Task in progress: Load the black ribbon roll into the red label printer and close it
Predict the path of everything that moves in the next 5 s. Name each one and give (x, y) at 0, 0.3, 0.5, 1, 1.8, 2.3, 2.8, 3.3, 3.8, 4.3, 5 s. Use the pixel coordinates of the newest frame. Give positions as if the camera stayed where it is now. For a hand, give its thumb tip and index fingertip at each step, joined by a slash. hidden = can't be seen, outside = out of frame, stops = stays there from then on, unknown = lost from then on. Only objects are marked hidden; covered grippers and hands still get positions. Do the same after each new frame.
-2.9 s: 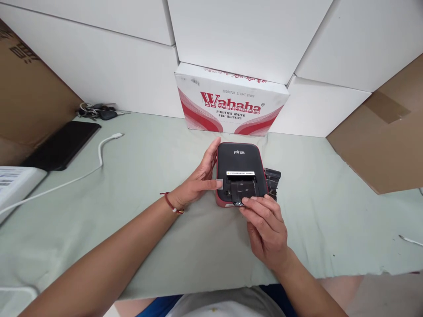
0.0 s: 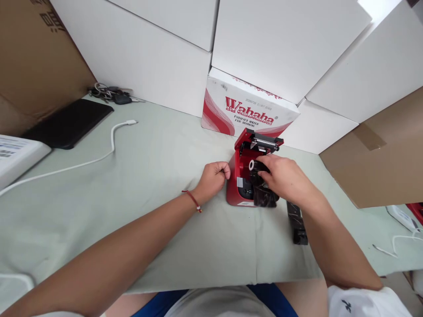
red label printer with black lid: (252, 171) (252, 171) (252, 171) (252, 171) (259, 176) (255, 176) (253, 176) (253, 172) stops
black ribbon roll with white core: (258, 168) (251, 164) (253, 170) (259, 189) (259, 189) (259, 189) (259, 189) (259, 189) (259, 189) (251, 169) (275, 214)
left hand: (222, 180)/(226, 180) (223, 179)/(227, 179) (223, 179)/(227, 179) (223, 168)/(228, 169) (243, 157)/(253, 168) (244, 178)/(249, 179) (241, 183)/(235, 141) (243, 182)/(236, 143) (228, 177)/(236, 180) (224, 184)/(246, 184) (212, 192)/(240, 183)
right hand: (264, 172)/(256, 165) (255, 167)/(250, 162) (252, 168)/(245, 162) (257, 213)/(250, 195) (263, 221)/(254, 208) (265, 220)/(255, 216) (264, 221)/(254, 216) (266, 221)/(256, 216) (262, 167)/(252, 162) (251, 173)/(246, 169) (277, 188)/(269, 183)

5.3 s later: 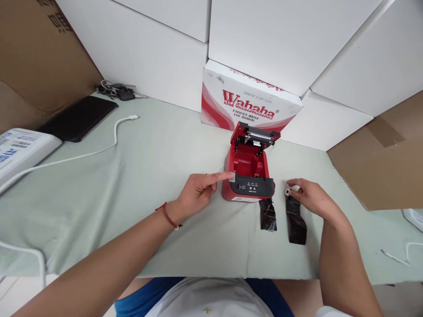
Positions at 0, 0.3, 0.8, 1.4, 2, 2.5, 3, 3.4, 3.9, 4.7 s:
black ribbon roll with white core: (293, 196) (293, 195) (305, 192) (248, 162) (251, 179) (251, 179) (251, 179) (251, 179) (251, 179) (259, 162)
left hand: (206, 187)/(234, 178) (209, 187)/(235, 177) (208, 186)/(235, 177) (209, 188)/(235, 177) (208, 188)/(235, 176) (208, 185)/(235, 177) (206, 180)/(233, 167) (212, 179)/(236, 177) (213, 177)/(233, 177) (209, 183)/(234, 170)
right hand: (289, 189)/(284, 183) (292, 194)/(284, 184) (302, 197)/(292, 191) (250, 161)/(245, 157) (277, 136)/(271, 128) (268, 163)/(256, 156) (275, 179)/(252, 173) (273, 178)/(254, 174) (275, 193)/(259, 190) (262, 167)/(254, 162)

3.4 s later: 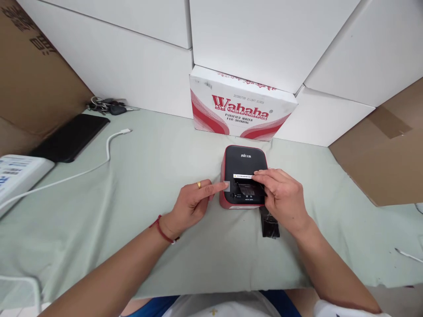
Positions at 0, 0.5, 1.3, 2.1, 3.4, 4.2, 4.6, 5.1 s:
black ribbon roll with white core: (247, 189) (247, 189) (254, 169) (287, 242) stops
black ribbon roll with white core: (270, 223) (270, 223) (270, 223) (272, 201) (236, 173) (245, 193) stops
left hand: (207, 189)/(232, 186) (209, 187)/(230, 186) (206, 193)/(229, 180) (205, 195)/(229, 184) (208, 197)/(230, 184) (211, 208)/(242, 200) (213, 209)/(242, 201) (207, 201)/(235, 188)
right hand: (271, 184)/(252, 181) (274, 200)/(255, 200) (259, 173)/(251, 168) (271, 194)/(265, 195) (248, 193)/(237, 189) (264, 149)/(265, 126) (264, 176)/(251, 171) (266, 185)/(253, 177)

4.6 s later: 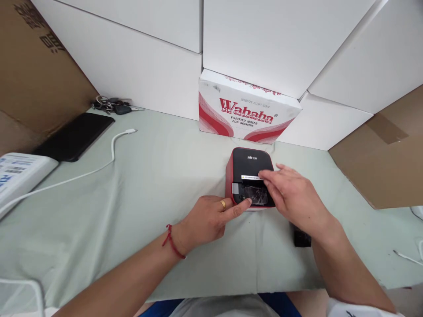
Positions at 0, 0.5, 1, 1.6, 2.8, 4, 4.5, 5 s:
black ribbon roll with white core: (301, 236) (301, 236) (301, 236) (301, 236) (294, 199) (252, 168) (250, 177) (257, 194)
left hand: (219, 211)/(249, 203) (214, 203)/(242, 189) (211, 191)/(237, 189) (214, 192)/(240, 189) (220, 186)/(229, 181) (216, 200)/(239, 188) (216, 201)/(239, 189) (217, 193)/(240, 188)
right hand: (271, 179)/(257, 173) (272, 187)/(258, 179) (274, 207)/(256, 195) (276, 188)/(258, 180) (293, 193)/(286, 186) (253, 169)/(249, 166) (252, 171)/(243, 165) (266, 215)/(253, 212)

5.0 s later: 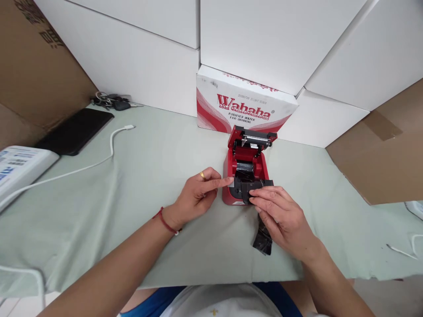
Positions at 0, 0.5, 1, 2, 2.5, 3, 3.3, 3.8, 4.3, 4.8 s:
black ribbon roll with white core: (245, 169) (245, 169) (245, 169) (245, 169) (245, 169) (245, 169) (245, 169) (299, 176) (289, 198) (289, 198)
black ribbon roll with white core: (264, 236) (264, 236) (264, 236) (264, 236) (264, 236) (264, 236) (264, 236) (264, 236) (270, 210) (252, 168)
left hand: (214, 186)/(236, 181) (215, 187)/(239, 177) (211, 180)/(220, 157) (216, 184)/(238, 183) (218, 182)/(237, 179) (214, 186)/(235, 175) (213, 173)/(212, 184) (211, 185)/(196, 187) (212, 184)/(198, 189) (217, 177)/(204, 189)
right hand: (261, 206)/(248, 203) (272, 169)/(261, 153) (270, 174)/(253, 167) (273, 199)/(255, 198) (270, 201)/(254, 198) (266, 169)/(251, 171) (245, 171)/(243, 167) (294, 179)/(289, 173) (272, 205)/(265, 198) (258, 169)/(251, 163)

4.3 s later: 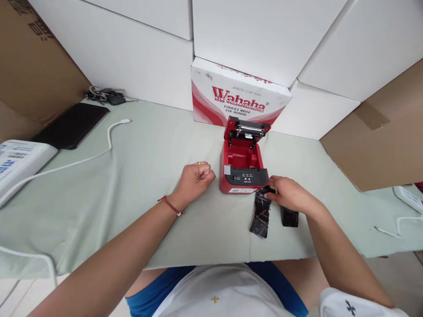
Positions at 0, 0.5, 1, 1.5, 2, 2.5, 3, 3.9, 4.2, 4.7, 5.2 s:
black ribbon roll with white core: (266, 195) (250, 156) (242, 153) (239, 159) (245, 171) stops
left hand: (211, 174)/(198, 179) (215, 167)/(203, 178) (217, 171)/(205, 181) (217, 173)/(229, 163) (211, 172)/(232, 169) (209, 176)/(232, 168) (210, 170)/(215, 144) (208, 172)/(226, 146) (210, 170)/(226, 150) (209, 174)/(230, 168) (213, 175)/(234, 171)
right hand: (269, 193)/(262, 188) (254, 159)/(248, 154) (242, 157)/(237, 151) (244, 199)/(234, 183) (249, 199)/(236, 185) (271, 147)/(268, 126) (266, 151)/(264, 129) (276, 175)/(258, 157) (274, 172)/(257, 150) (264, 191)/(247, 177) (261, 188)/(245, 176)

